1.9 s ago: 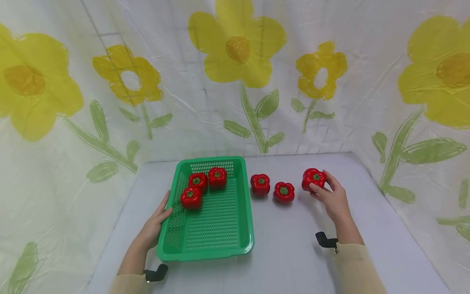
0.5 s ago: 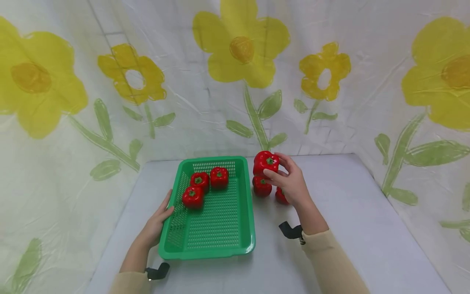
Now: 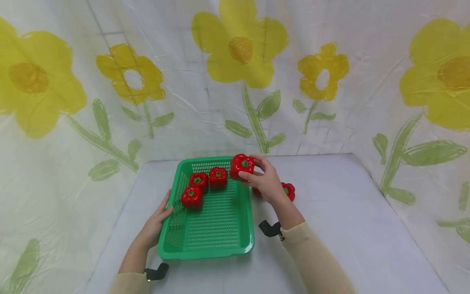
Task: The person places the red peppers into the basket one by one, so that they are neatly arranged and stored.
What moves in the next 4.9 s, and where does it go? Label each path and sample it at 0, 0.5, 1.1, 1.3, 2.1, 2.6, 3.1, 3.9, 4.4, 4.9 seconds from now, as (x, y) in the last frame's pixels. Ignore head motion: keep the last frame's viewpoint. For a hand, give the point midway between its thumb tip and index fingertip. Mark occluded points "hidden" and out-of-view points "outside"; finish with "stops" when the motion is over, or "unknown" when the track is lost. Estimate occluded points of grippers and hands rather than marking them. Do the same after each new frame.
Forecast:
red bell pepper: (242, 167) (221, 179) (214, 190) (214, 192) stops
right hand: (241, 164) (221, 174) (212, 187) (212, 190) (213, 190) (217, 180) (238, 171) (281, 174) (291, 186) (286, 190)

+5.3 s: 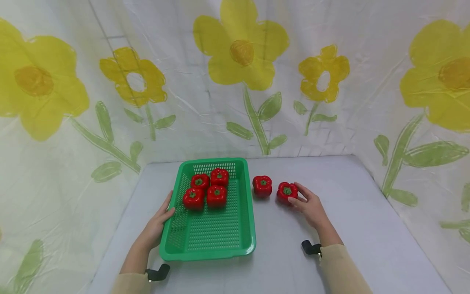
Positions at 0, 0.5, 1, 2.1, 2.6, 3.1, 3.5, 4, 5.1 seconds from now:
red bell pepper: (287, 193) (289, 183) (281, 176) (231, 181) (205, 195) (193, 208) (190, 220) stops
right hand: (289, 190) (291, 179) (284, 172) (231, 177) (203, 190) (190, 204) (187, 217) (188, 222) (191, 224)

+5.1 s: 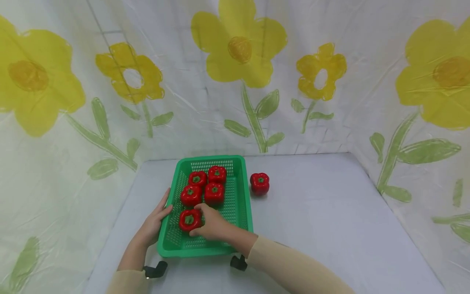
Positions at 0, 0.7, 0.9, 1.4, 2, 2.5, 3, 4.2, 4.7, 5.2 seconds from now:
red bell pepper: (259, 183) (259, 183) (259, 183) (259, 183) (259, 183) (258, 181) (262, 175) (227, 194) (216, 210) (216, 215)
right hand: (189, 221) (222, 183) (237, 172) (264, 169) (259, 179) (259, 179) (263, 171) (225, 192) (215, 208) (213, 213)

